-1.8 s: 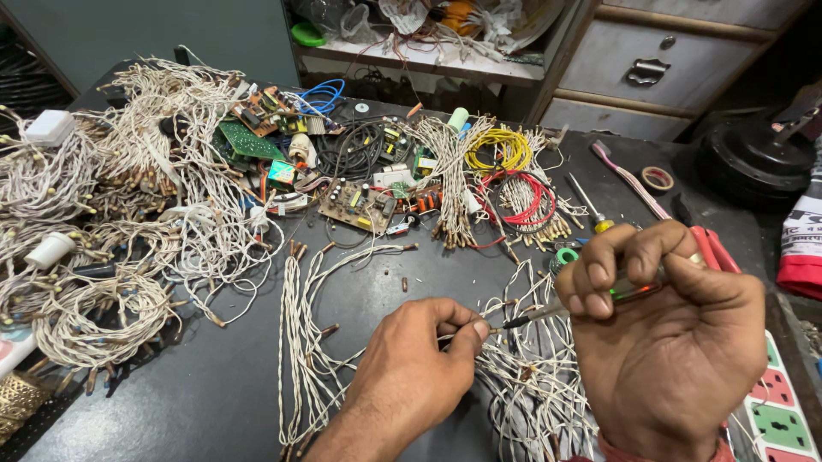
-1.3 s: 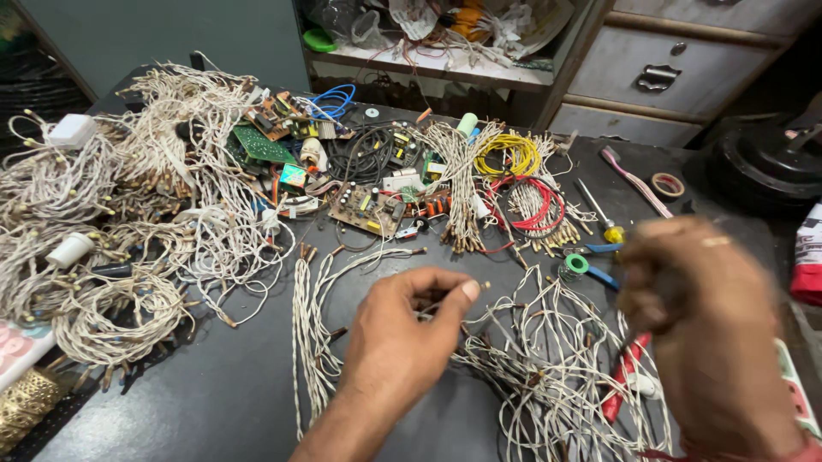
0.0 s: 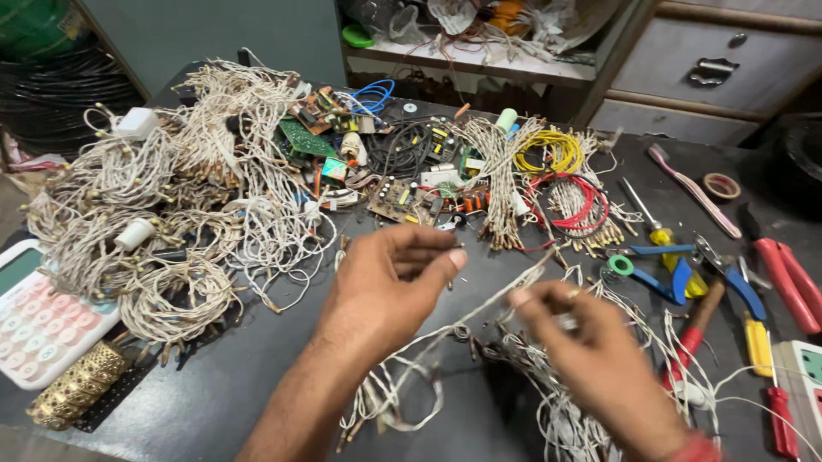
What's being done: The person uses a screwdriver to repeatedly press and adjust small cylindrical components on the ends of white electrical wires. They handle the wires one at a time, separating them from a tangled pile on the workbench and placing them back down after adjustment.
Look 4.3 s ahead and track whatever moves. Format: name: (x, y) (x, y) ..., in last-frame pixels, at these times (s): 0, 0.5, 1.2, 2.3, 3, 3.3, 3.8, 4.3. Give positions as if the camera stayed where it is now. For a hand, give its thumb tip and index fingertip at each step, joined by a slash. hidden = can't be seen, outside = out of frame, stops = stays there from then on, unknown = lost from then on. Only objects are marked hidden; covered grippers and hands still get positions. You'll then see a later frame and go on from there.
clear tester screwdriver: (566, 325) hidden hidden hidden (589, 325) (586, 333) (668, 309) (636, 313)
tangled white string-light wire: (507, 346) (547, 358) (521, 345) (533, 342) (526, 349) (527, 350) (541, 350) (537, 352)
left hand: (459, 260)/(447, 245) (450, 340)/(458, 275) (329, 300)/(328, 285) (478, 304)/(478, 300) (511, 300)/(515, 272) (529, 294)/(529, 283) (523, 306)/(507, 301) (535, 304)/(515, 296)
right hand: (520, 304)/(517, 311) (695, 249)/(675, 265) (740, 237)/(713, 271) (708, 279)/(712, 276) (531, 316)/(520, 310) (531, 327)/(510, 317) (587, 300)/(581, 286) (564, 295)/(569, 289)

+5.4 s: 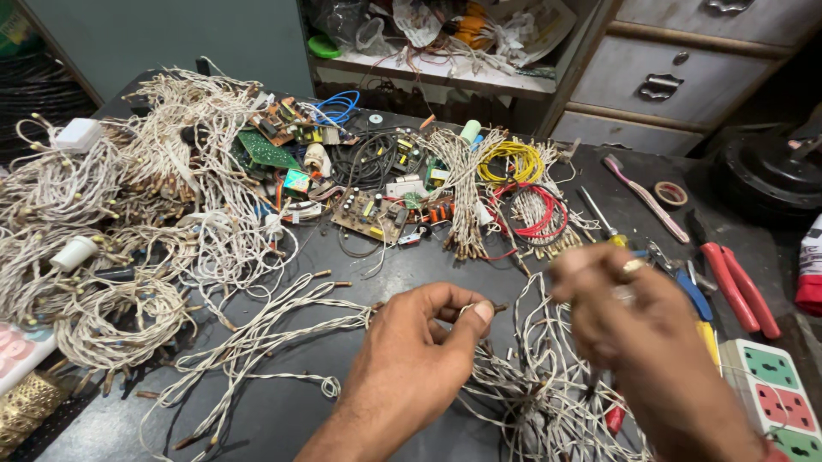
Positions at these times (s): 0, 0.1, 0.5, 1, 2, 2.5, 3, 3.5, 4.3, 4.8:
clear tester screwdriver: (609, 340) (634, 316) (656, 313) (651, 313) (641, 315) (619, 308) hidden hidden hidden hidden
tangled white string-light wire: (501, 366) (500, 365) (509, 376) (507, 376) (507, 378) (507, 378) (496, 364) (494, 360) (500, 356) (484, 362)
left hand: (487, 308)/(477, 313) (486, 309)/(474, 317) (495, 319)/(483, 336) (498, 324)/(489, 340) (497, 325)/(488, 343) (491, 328)/(483, 348) (457, 272)/(466, 282) (388, 224)/(377, 206) (378, 320)/(372, 305) (379, 318)/(374, 312)
right hand: (576, 263)/(557, 266) (714, 264)/(647, 282) (792, 292)/(743, 325) (785, 291)/(734, 325) (777, 299)/(726, 326) (740, 274)/(692, 280) (747, 243)/(703, 277) (573, 309)/(560, 300) (646, 308)/(643, 312) (555, 324)/(553, 274)

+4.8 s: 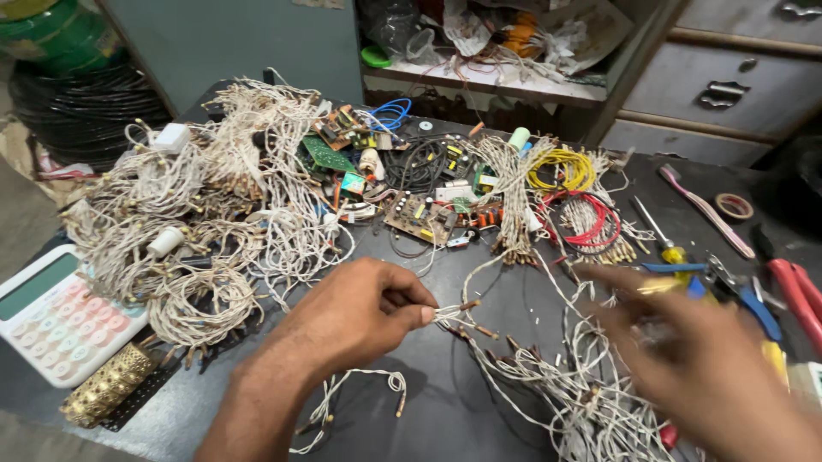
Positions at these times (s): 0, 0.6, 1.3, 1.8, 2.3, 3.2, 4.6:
clear tester screwdriver: hidden (536, 364) (552, 362) hidden hidden (725, 325) (706, 329)
tangled white string-light wire: (533, 366) (506, 361) (503, 343) (528, 362) (551, 369) (556, 372) (567, 382)
left hand: (431, 316)/(424, 310) (448, 322)/(446, 315) (430, 250)/(433, 252) (310, 185)/(313, 179) (502, 296)/(493, 288) (539, 324)/(535, 320) (549, 349)/(547, 341)
right hand: (605, 333)/(604, 283) (494, 355)/(484, 337) (499, 355)/(491, 344) (679, 387)/(680, 381) (630, 314)/(624, 300) outside/(777, 268) outside/(798, 320)

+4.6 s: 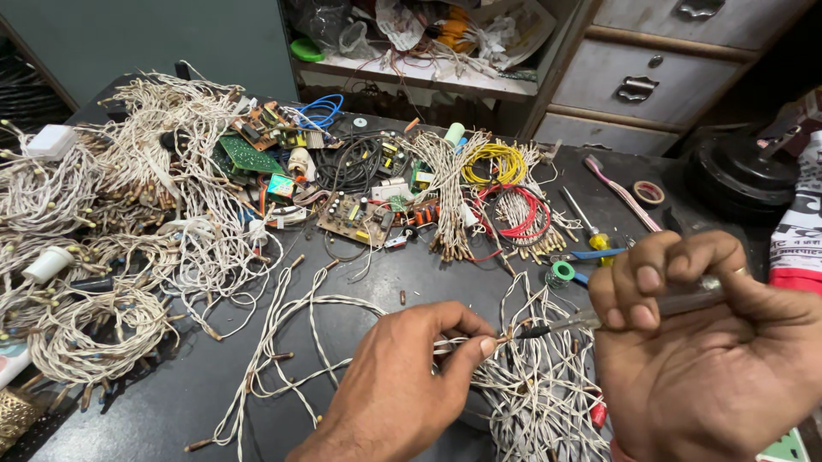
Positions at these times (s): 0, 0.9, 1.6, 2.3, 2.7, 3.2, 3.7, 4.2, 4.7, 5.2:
clear tester screwdriver: (623, 312) (598, 312) (477, 364) (583, 310) (583, 312) (583, 317) (583, 322) (580, 319) (656, 310) (653, 316)
tangled white string-light wire: (503, 375) (506, 370) (463, 367) (490, 361) (511, 351) (507, 359) (498, 367) (499, 371) (512, 368) (516, 374)
left hand: (485, 345)/(484, 335) (482, 355)/(481, 339) (400, 236)/(417, 230) (378, 225)/(367, 203) (357, 325)/(329, 266) (412, 297)/(400, 279) (445, 341)/(448, 319) (469, 322)/(469, 322) (481, 333)/(475, 345) (489, 344)/(486, 362)
right hand: (766, 277)/(697, 298) (716, 266)/(672, 285) (418, 375)/(416, 343) (535, 300)/(526, 300) (641, 280)/(626, 295) (612, 366)/(634, 375) (501, 307)/(491, 280) (506, 313)/(502, 301) (791, 257)/(711, 243) (799, 288)/(730, 270)

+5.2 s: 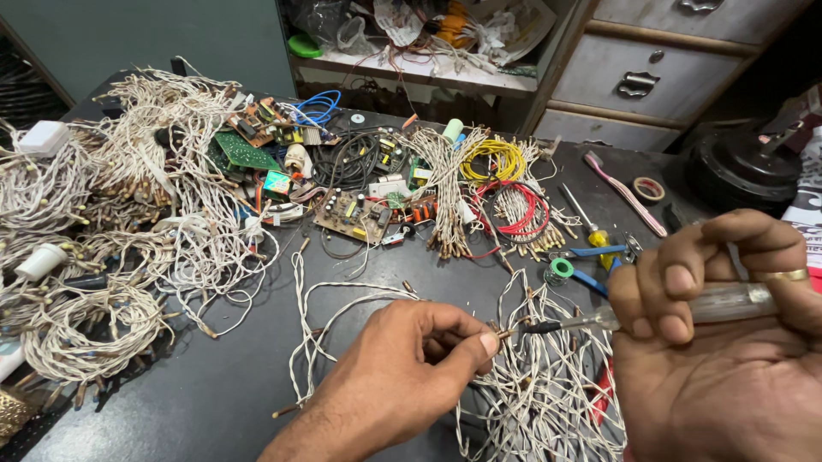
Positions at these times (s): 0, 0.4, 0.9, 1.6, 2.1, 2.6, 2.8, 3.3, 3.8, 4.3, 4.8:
clear tester screwdriver: (652, 313) (634, 309) (581, 304) (710, 277) (483, 353) (654, 298) (716, 306) hidden hidden hidden (646, 338)
tangled white string-light wire: (514, 372) (513, 372) (506, 375) (515, 369) (479, 349) (501, 359) (505, 358) (482, 379) (477, 364) (496, 361) (513, 357)
left hand: (486, 342)/(483, 360) (487, 349)/(480, 359) (478, 361)/(473, 361) (443, 298)/(434, 288) (416, 243)/(420, 243) (406, 369)/(389, 350) (390, 322)/(376, 310) (448, 369)/(443, 353) (378, 371)/(382, 325) (248, 195)/(237, 188) (2, 199)/outside
right hand: (802, 285)/(731, 267) (778, 276)/(703, 254) (682, 252)/(638, 250) (779, 233)/(712, 251) (436, 353)/(427, 347) (606, 281)/(588, 289) (653, 291)/(641, 308) (497, 376)/(481, 340) (490, 345)/(482, 327) (559, 349)/(551, 328) (584, 347)/(574, 329)

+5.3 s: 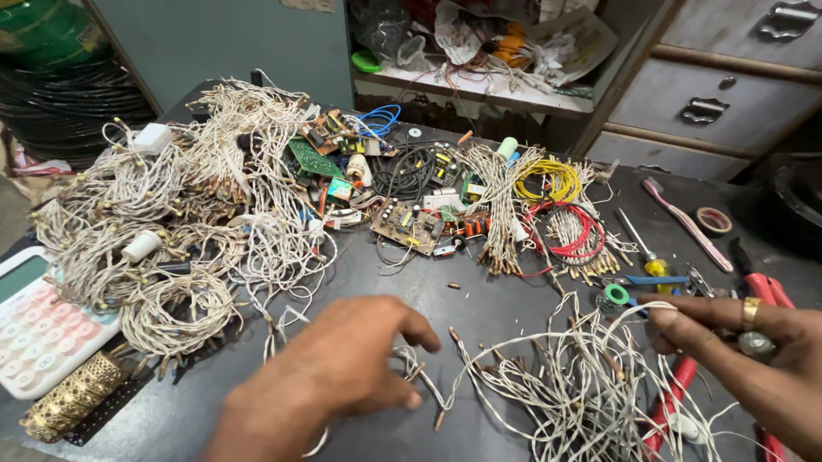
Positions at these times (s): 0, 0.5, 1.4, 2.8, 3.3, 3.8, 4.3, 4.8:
clear tester screwdriver: (754, 346) (701, 353) (597, 365) (710, 342) (699, 342) (698, 342) (686, 343) (646, 332)
tangled white string-light wire: (565, 385) (565, 387) (531, 381) (573, 403) (575, 401) (572, 401) (570, 397) (564, 391)
left hand: (416, 404)/(436, 343) (487, 364)/(470, 364) (475, 296)/(478, 298) (538, 362)/(538, 381) (539, 363)/(541, 383) (539, 363)/(542, 385) (540, 360)/(537, 379) (524, 363)/(516, 356)
right hand: (667, 325)/(663, 312) (707, 329)/(705, 303) (523, 346)/(524, 328) outside/(812, 364) outside/(810, 360) outside/(811, 364) outside/(797, 352) (784, 303)/(738, 310)

